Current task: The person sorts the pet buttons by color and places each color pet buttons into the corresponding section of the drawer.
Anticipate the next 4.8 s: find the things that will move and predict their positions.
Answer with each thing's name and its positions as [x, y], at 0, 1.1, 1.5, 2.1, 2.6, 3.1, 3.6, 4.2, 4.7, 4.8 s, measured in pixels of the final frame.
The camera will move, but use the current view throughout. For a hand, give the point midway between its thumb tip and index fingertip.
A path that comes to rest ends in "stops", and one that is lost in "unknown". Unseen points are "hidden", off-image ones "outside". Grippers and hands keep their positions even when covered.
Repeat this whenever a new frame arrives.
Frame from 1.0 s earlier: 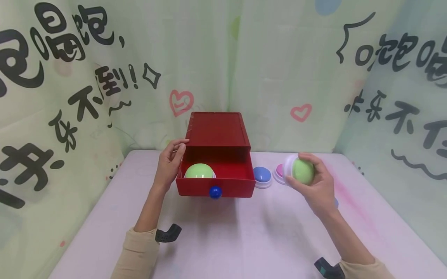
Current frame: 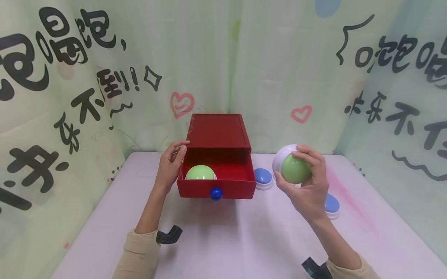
green pet button: [292, 166] [266, 163] [253, 160] [241, 164] [236, 165] [235, 167] [233, 173] stops
right hand: [290, 163] [265, 162] [251, 161] [237, 166] [231, 168] [231, 170] [230, 174] [229, 194] [228, 202] [227, 202]

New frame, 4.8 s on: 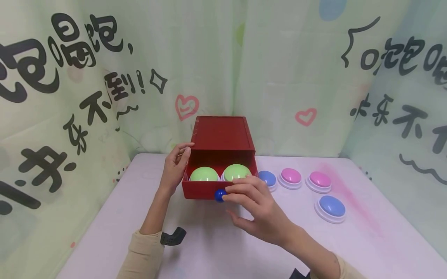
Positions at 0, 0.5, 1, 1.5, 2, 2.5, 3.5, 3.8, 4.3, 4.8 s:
red drawer with blue knob: [220, 184] [220, 184] [221, 184] [221, 178] [220, 167] [221, 160] stops
right hand: [231, 204] [226, 204] [225, 201] [224, 192] [226, 178] [226, 166] [229, 171] [232, 176] [230, 184] [226, 182]

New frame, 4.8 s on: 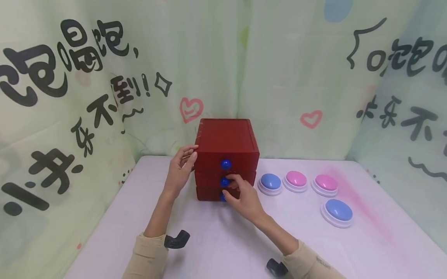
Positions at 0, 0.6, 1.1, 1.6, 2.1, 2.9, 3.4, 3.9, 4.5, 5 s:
red drawer with blue knob: [225, 180] [225, 180] [226, 186] [225, 192] [225, 197] [225, 200] stops
right hand: [230, 185] [229, 183] [229, 193] [229, 203] [229, 208] [229, 212] [254, 184] [297, 162] [287, 161] [297, 162]

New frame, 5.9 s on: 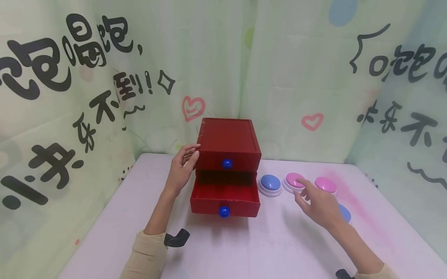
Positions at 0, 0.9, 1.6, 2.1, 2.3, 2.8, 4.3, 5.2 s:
blue pet button: [344, 214] [344, 214] [333, 211] [333, 213] [332, 214] [333, 215] [318, 204] [299, 195]
right hand: [301, 187] [336, 192] [329, 204] [330, 208] [330, 210] [330, 211] [315, 199] [296, 190]

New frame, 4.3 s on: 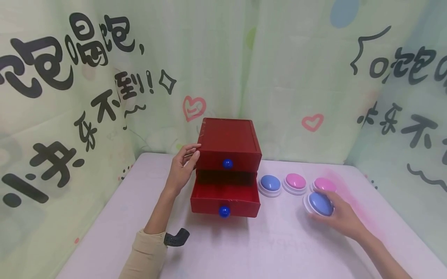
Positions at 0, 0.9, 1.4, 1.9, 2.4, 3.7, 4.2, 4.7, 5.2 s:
blue pet button: [319, 204] [300, 194] [294, 190] [284, 183] [275, 181] [239, 179] [224, 181] [214, 181] [213, 182]
right hand: [315, 199] [296, 190] [291, 187] [283, 181] [274, 181] [240, 181] [224, 184] [216, 184] [214, 184]

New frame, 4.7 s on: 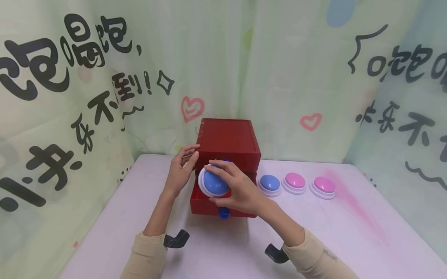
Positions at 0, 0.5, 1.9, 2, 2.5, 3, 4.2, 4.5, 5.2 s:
blue pet button: [214, 181] [213, 183] [211, 191] stops
right hand: [215, 184] [214, 185] [216, 190] [217, 190] [236, 179] [254, 167] [274, 168] [273, 171] [272, 175]

